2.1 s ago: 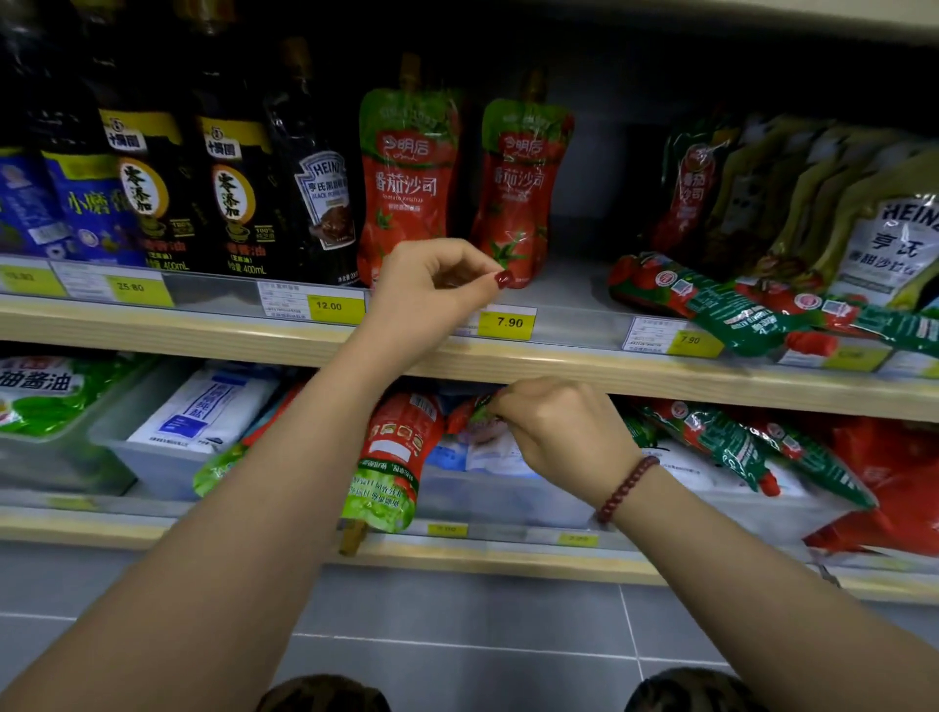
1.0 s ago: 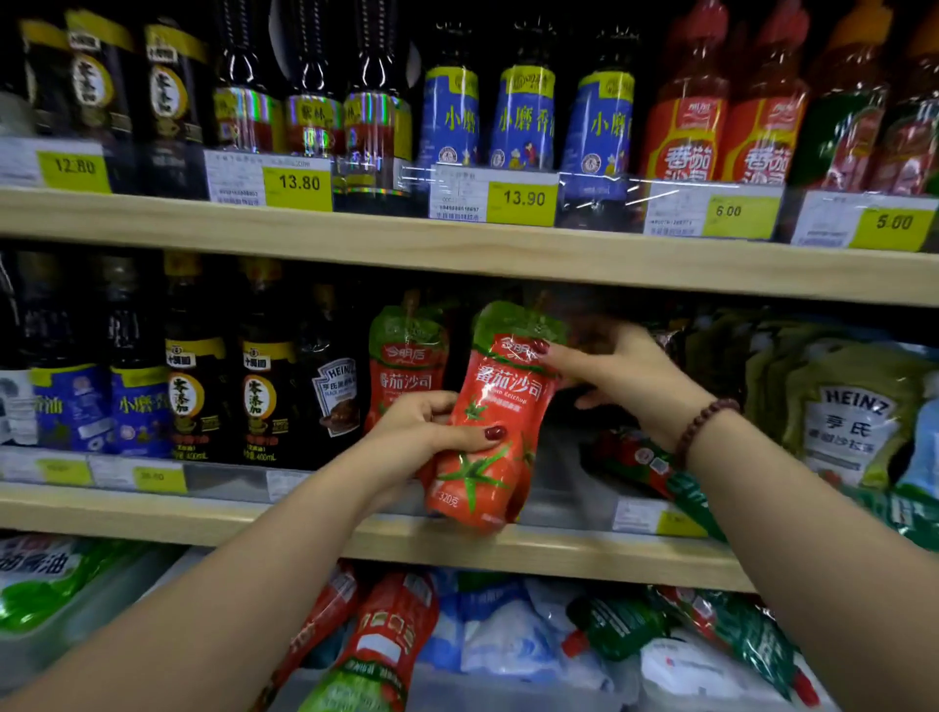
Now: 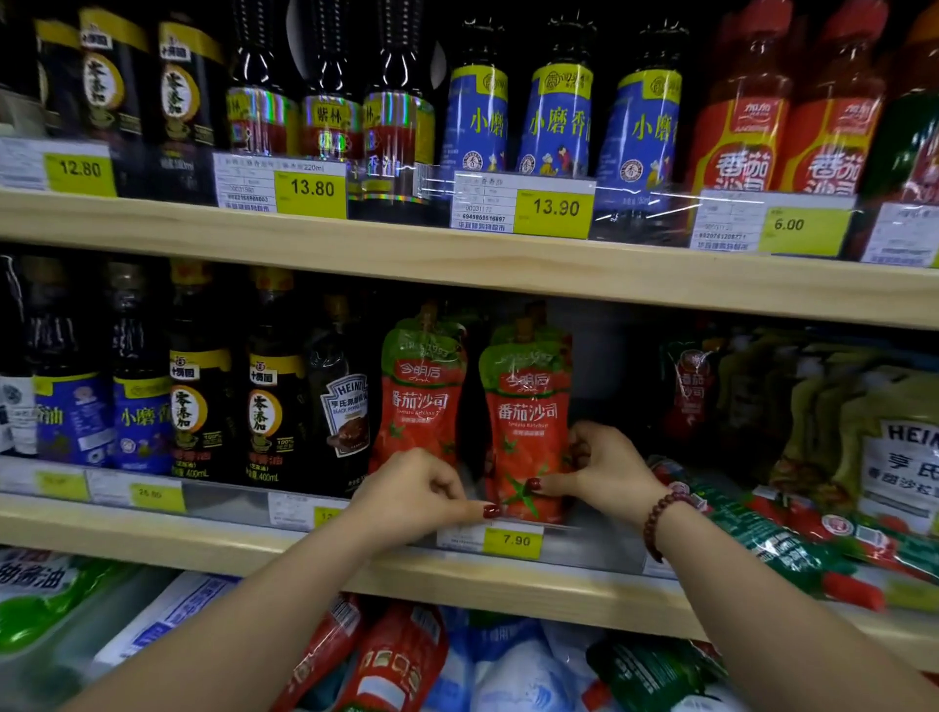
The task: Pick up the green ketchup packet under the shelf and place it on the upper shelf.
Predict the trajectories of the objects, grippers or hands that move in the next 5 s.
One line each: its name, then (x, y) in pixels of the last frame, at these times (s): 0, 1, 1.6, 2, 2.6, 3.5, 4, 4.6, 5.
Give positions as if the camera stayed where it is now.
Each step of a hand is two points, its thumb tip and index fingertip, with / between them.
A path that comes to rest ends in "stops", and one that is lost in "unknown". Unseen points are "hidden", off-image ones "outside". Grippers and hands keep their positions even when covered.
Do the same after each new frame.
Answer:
red ketchup pouch with green top: (393, 668) (393, 668) (393, 668) (393, 668) (383, 700) (434, 565) (484, 481) (510, 403) (507, 408)
left hand: (495, 508)/(465, 521) (497, 506)/(459, 518) (480, 510)/(463, 526) (375, 503)/(376, 505) (381, 497)/(370, 500) (381, 515)/(403, 508) (463, 555)/(472, 491) (533, 455)/(506, 402) (520, 454)/(500, 410)
right hand: (529, 490)/(546, 453) (514, 480)/(526, 433) (530, 475)/(554, 436) (406, 639)/(406, 601) outside/(356, 685) (465, 530)/(469, 575) (553, 481)/(529, 478) (545, 530)/(570, 545) (545, 527)/(568, 543)

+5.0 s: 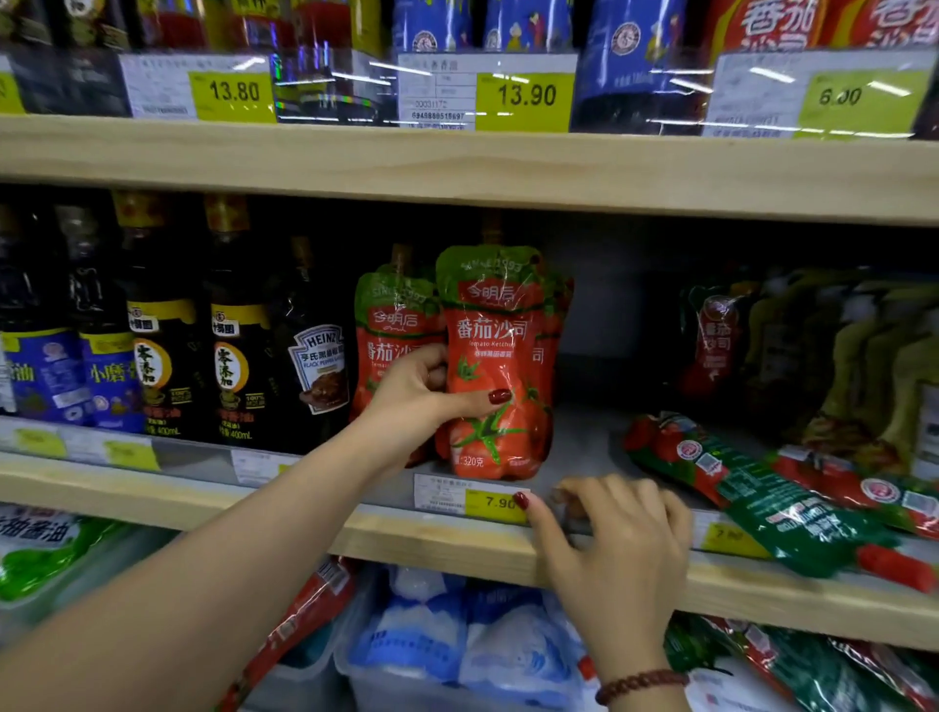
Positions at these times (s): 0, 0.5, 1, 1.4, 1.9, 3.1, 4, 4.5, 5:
red ketchup pouch with green top: (494, 360) (501, 379) (495, 387) (502, 387) stops
red ketchup pouch with green top: (293, 624) (293, 624) (293, 624) (293, 624) (293, 624) (259, 623) (319, 523) (410, 500) (359, 339)
left hand: (503, 409)/(487, 362) (503, 438)/(494, 383) (470, 467)/(475, 412) (476, 459)/(480, 400) (410, 449)/(416, 416) (300, 451)/(289, 453) (269, 450)/(294, 464) (366, 560)/(391, 512) (342, 409)/(346, 357)
right hand: (531, 489)/(558, 507) (528, 493)/(556, 502) (526, 494)/(554, 499) (527, 493)/(552, 500) (523, 494)/(550, 489) outside/(224, 658) (325, 488)/(308, 496) (427, 443)/(412, 444) (505, 495)/(548, 511)

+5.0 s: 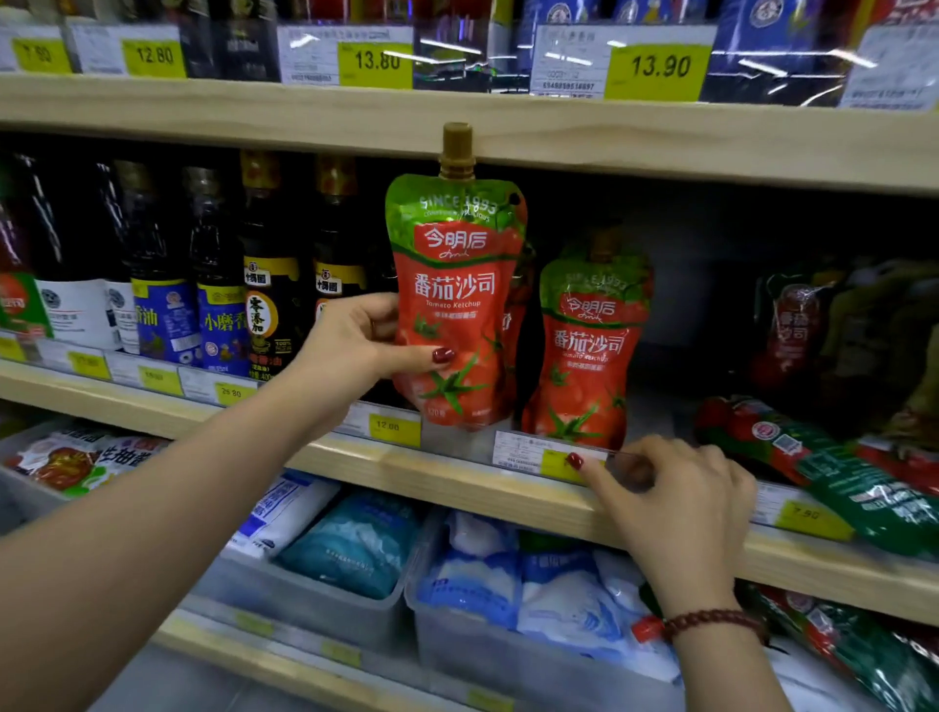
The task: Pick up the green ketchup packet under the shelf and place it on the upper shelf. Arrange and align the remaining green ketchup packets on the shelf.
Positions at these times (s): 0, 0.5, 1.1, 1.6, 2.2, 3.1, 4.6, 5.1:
red ketchup pouch with green top: (456, 301) (474, 333) (474, 351) (474, 346) (469, 337) stops
dark green ketchup pouch with red cap: (822, 473) (822, 473) (822, 473) (822, 473) (822, 473) (822, 473) (843, 430) (794, 384)
left hand: (447, 361)/(449, 315) (468, 378)/(468, 340) (461, 389)/(473, 353) (469, 407)/(468, 354) (466, 394)/(460, 345) (464, 369)/(454, 340) (826, 445)/(857, 400) (769, 368)/(784, 347)
right hand: (581, 458)/(623, 477) (582, 460)/(622, 483) (583, 466)/(621, 484) (584, 466)/(616, 480) (586, 464)/(617, 480) (620, 454)/(636, 443) (898, 436)/(882, 440) (844, 412)/(845, 356)

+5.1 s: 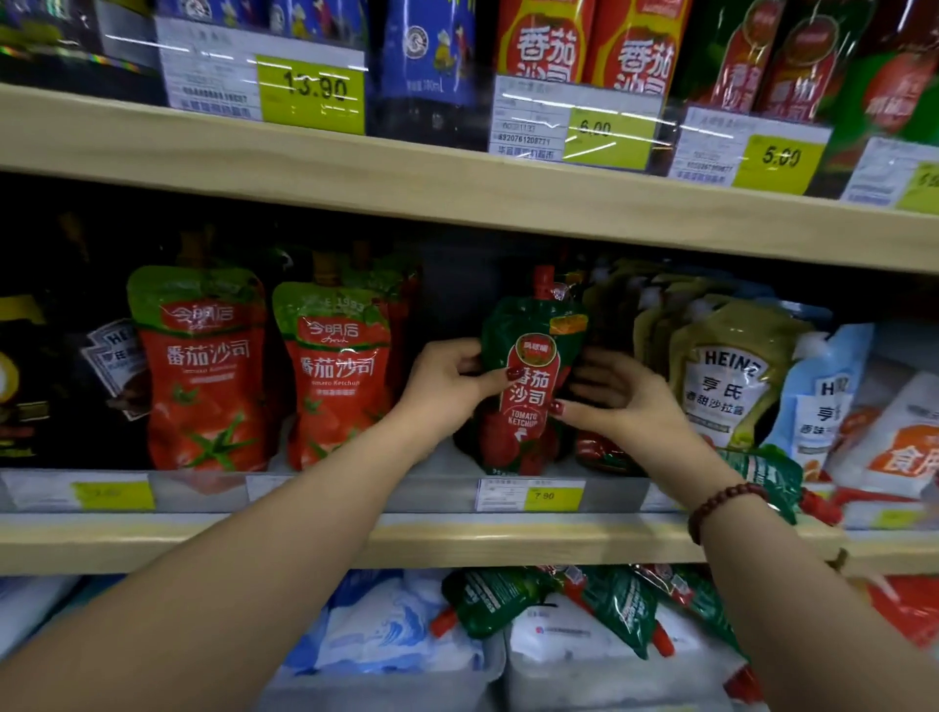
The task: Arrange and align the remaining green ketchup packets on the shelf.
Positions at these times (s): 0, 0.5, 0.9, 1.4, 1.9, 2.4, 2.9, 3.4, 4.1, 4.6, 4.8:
dark green ketchup pouch with red cap: (528, 385) (523, 378) (499, 361) stops
dark green ketchup pouch with red cap: (741, 473) (741, 473) (741, 473) (741, 473) (741, 473) (766, 498) (750, 467) (633, 418) (521, 391) (487, 387) (484, 388)
left hand: (512, 371)/(518, 352) (495, 445)/(475, 411) (514, 466)/(479, 483) (517, 466)/(482, 483) (514, 474)/(475, 488) (640, 470)/(642, 417) (653, 467)/(655, 396) (588, 409)/(592, 372) (495, 410)/(484, 381) (470, 446)/(446, 472) (478, 465)/(455, 484)
right hand: (554, 410)/(571, 353) (504, 422)/(526, 374) (483, 401)/(501, 355) (477, 397)/(494, 350) (524, 404)/(544, 361) (719, 510)/(716, 428) (746, 456)/(716, 424) (679, 413)/(709, 320) (513, 425)/(518, 385) (485, 428)/(492, 378) (486, 428)/(491, 383)

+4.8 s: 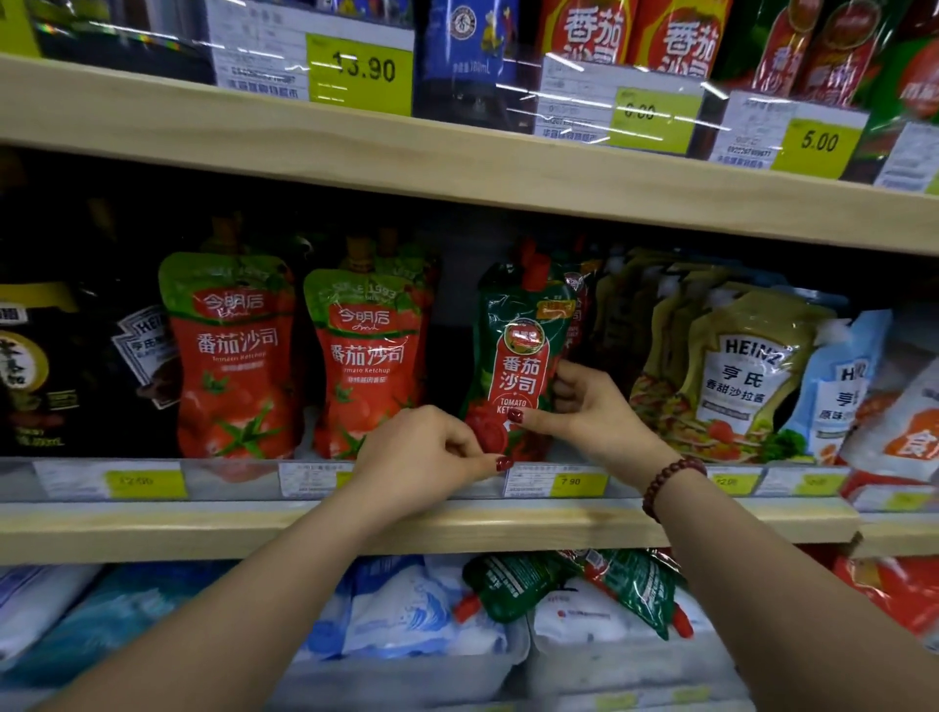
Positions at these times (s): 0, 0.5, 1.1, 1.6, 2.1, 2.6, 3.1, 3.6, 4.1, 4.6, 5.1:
dark green ketchup pouch with red cap: (631, 584) (631, 584) (631, 584) (631, 584) (646, 588) (740, 652) (733, 524) (689, 440) (695, 345) (645, 379) (652, 380)
left hand: (506, 452)/(483, 470) (510, 451)/(475, 472) (514, 452)/(485, 474) (651, 493)/(649, 465) (698, 538)/(697, 532) (722, 636)/(730, 565) (692, 551)/(694, 502) (688, 465)/(681, 435) (633, 481)/(623, 459) (621, 461)/(622, 463) (621, 470)/(617, 470)
right hand: (512, 416)/(516, 371) (516, 416)/(520, 390) (696, 565)/(701, 557) (627, 639)/(639, 554) (682, 621)/(676, 591) (744, 544)/(724, 532) (760, 441)/(784, 344) (696, 452)/(682, 428) (690, 361)/(702, 335) (641, 399)/(651, 376) (624, 434)/(685, 323)

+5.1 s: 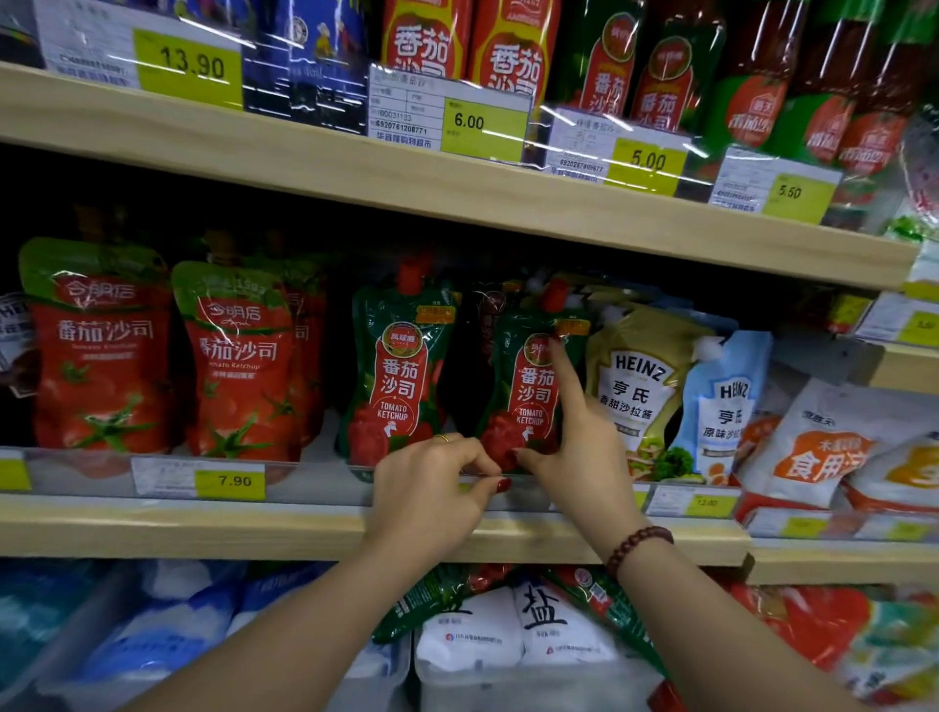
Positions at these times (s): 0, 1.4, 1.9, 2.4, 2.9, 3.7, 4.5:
dark green ketchup pouch with red cap: (531, 389) (502, 370) (505, 368) (505, 368) (505, 368) (505, 368) hidden
dark green ketchup pouch with red cap: (609, 605) (609, 605) (609, 605) (598, 599) (606, 584) (576, 471) (540, 376)
left hand: (500, 480)/(494, 479) (502, 483)/(491, 481) (568, 474)/(564, 461) (602, 486)/(605, 481) (616, 494)/(620, 474) (604, 564)/(587, 490) (501, 479)/(494, 477)
right hand: (512, 445)/(560, 333) (504, 421)/(524, 343) (654, 547)/(663, 530) (645, 663)/(648, 613) (676, 610)/(667, 584) (634, 457)/(608, 427) (539, 396)/(551, 370)

